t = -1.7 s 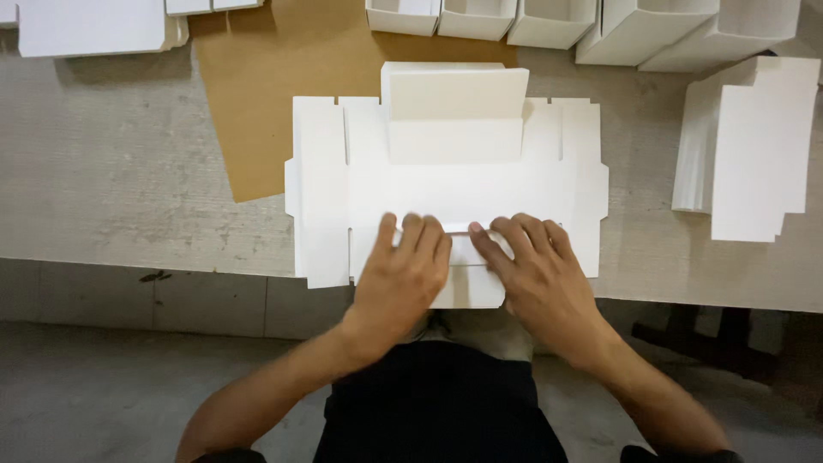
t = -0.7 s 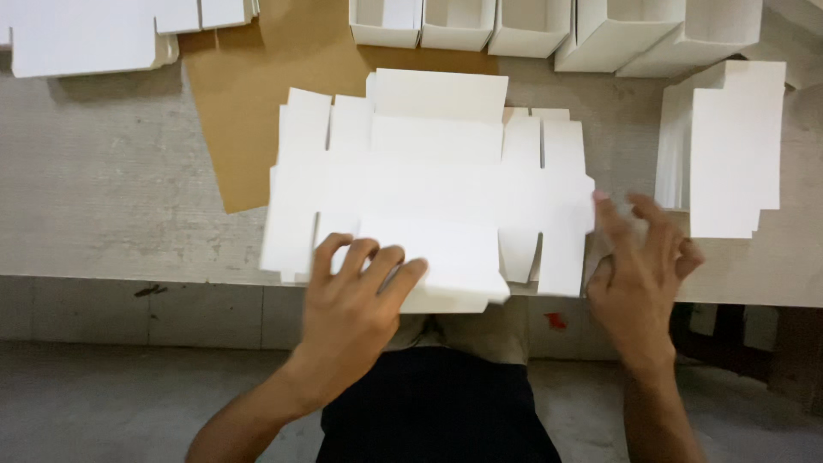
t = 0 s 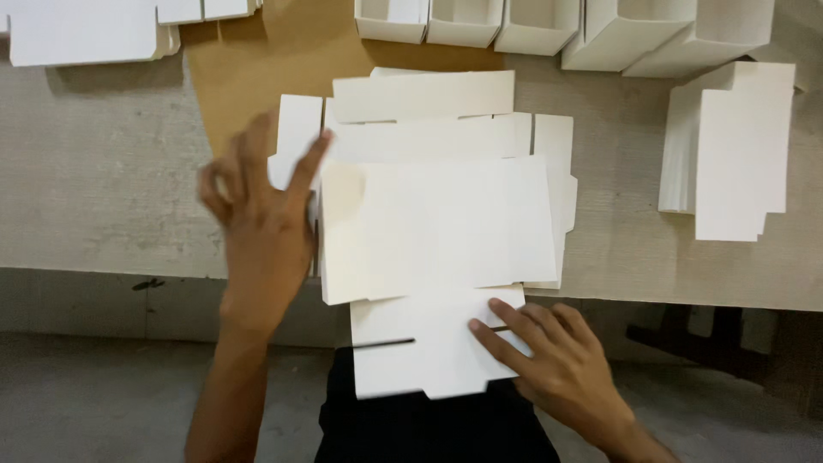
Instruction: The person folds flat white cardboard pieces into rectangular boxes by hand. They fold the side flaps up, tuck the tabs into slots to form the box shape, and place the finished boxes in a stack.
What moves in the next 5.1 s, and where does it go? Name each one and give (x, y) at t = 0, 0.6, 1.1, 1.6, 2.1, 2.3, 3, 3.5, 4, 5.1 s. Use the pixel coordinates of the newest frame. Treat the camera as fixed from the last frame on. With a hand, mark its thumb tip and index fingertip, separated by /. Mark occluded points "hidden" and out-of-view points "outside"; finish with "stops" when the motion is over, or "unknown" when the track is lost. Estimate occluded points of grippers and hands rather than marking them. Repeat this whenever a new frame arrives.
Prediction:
white cardboard box blank: (437, 229) (432, 212) (423, 208) (423, 210) (439, 189) (438, 196) (438, 195) (437, 193) (437, 193) (468, 235)
left hand: (282, 192)/(327, 136) (399, 284)/(405, 232) (410, 256)/(403, 222) (404, 269)/(389, 195) (428, 312)/(424, 295) (424, 290)/(407, 283) (421, 279)/(420, 248) (428, 264)/(422, 258) (416, 301)/(428, 258) (361, 181)/(326, 126)
right hand: (543, 345)/(477, 325) (488, 281)/(473, 277) (412, 279)/(422, 194) (457, 280)/(479, 179) (480, 301)/(465, 293) (452, 287)/(467, 277) (463, 296)/(473, 227) (454, 294)/(443, 255) (435, 311)/(439, 261) (516, 307)/(511, 309)

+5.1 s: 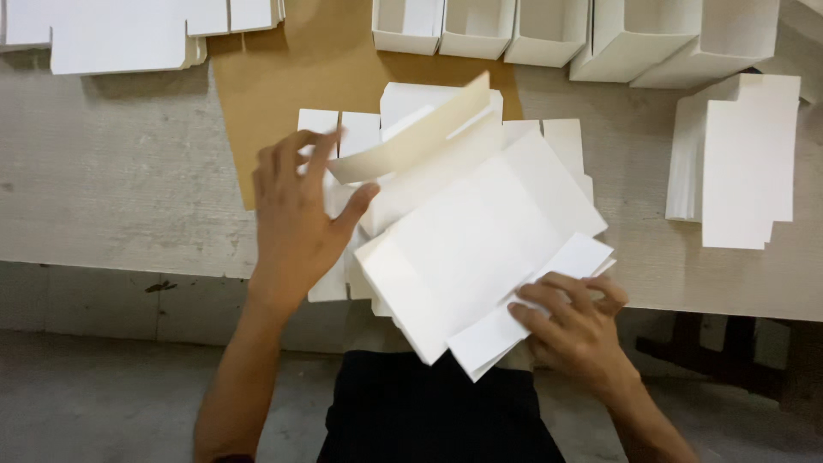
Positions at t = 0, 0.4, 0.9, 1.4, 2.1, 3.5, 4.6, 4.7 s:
white cardboard box blank: (476, 238) (485, 234) (465, 228) (457, 220) stops
left hand: (374, 184)/(343, 132) (420, 280)/(405, 261) (393, 249)/(428, 245) (380, 243)/(393, 235) (418, 249)/(402, 250) (410, 260)/(421, 262) (399, 360)/(431, 250) (396, 368)/(430, 250)
right hand: (522, 311)/(518, 312) (527, 260)/(543, 261) (523, 241)/(509, 242) (527, 241)/(512, 237) (491, 235)/(514, 242) (510, 247)/(492, 251) (511, 338)/(490, 239) (515, 313)/(492, 240)

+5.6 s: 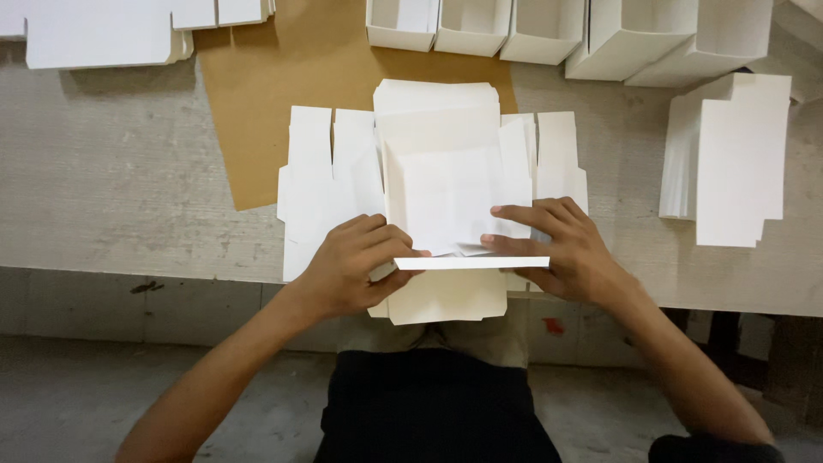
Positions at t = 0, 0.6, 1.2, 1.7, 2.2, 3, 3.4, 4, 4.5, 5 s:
white cardboard box blank: (453, 206) (454, 193) (453, 189) (453, 187) (451, 184) (450, 187) (444, 189) (461, 215) (450, 204) (449, 206)
left hand: (421, 269)/(420, 257) (406, 242)/(402, 206) (411, 265)/(400, 221) (487, 218)/(476, 163) (535, 203)/(508, 197) (410, 268)/(391, 240) (423, 264)/(397, 257) (379, 229)/(375, 227) (412, 271)/(419, 253) (404, 272)/(418, 258)
right hand: (505, 265)/(486, 244) (508, 234)/(535, 216) (500, 250)/(507, 219) (497, 247)/(504, 220) (495, 247)/(507, 218) (499, 252)/(510, 220) (495, 241)/(517, 242) (460, 304)/(462, 287) (448, 298)/(453, 270) (445, 303)/(459, 289)

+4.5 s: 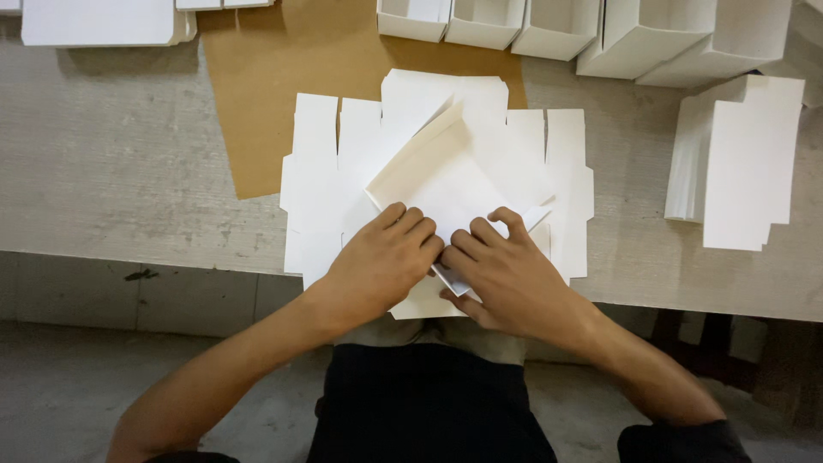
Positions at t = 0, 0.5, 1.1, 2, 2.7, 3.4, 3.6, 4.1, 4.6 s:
white cardboard box blank: (457, 199) (456, 202) (448, 208) (449, 202) (464, 198) (472, 201) (455, 234) stops
left hand: (416, 266)/(423, 248) (408, 267)/(423, 253) (421, 292)/(435, 277) (454, 290)/(430, 287) (453, 300)/(442, 240) (433, 244)/(407, 251) (410, 261)/(397, 260) (409, 267)/(388, 260) (414, 257)/(409, 245)
right hand: (452, 294)/(457, 266) (449, 299)/(464, 286) (481, 282)/(474, 268) (466, 281)/(475, 262) (469, 298)/(482, 245) (445, 225)/(461, 189) (469, 244)/(461, 215) (514, 284)/(501, 246) (484, 250)/(498, 237)

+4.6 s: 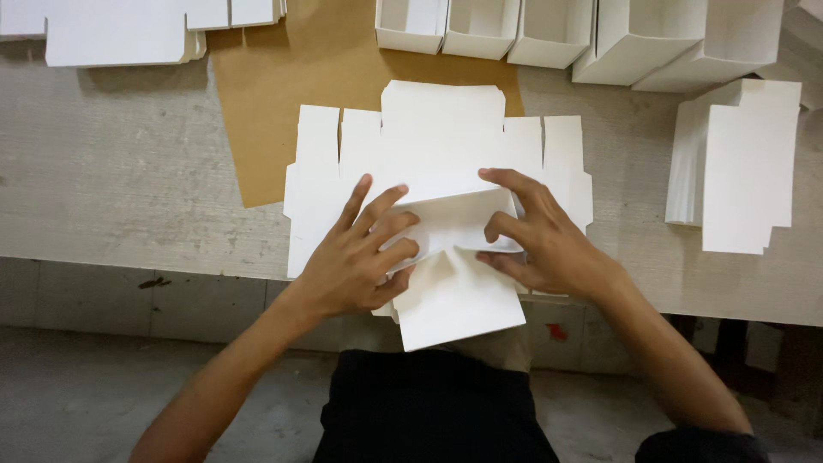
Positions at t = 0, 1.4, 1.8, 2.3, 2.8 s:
white cardboard box blank: (453, 244) (447, 234) (450, 229) (453, 211) (452, 208)
left hand: (413, 263)/(408, 251) (406, 313)/(426, 243) (398, 283)/(433, 248) (405, 261)/(421, 213) (414, 266)/(426, 208)
right hand: (482, 255)/(496, 242) (523, 352)/(478, 247) (491, 255)/(478, 245) (500, 230)/(494, 203) (502, 227)/(506, 189)

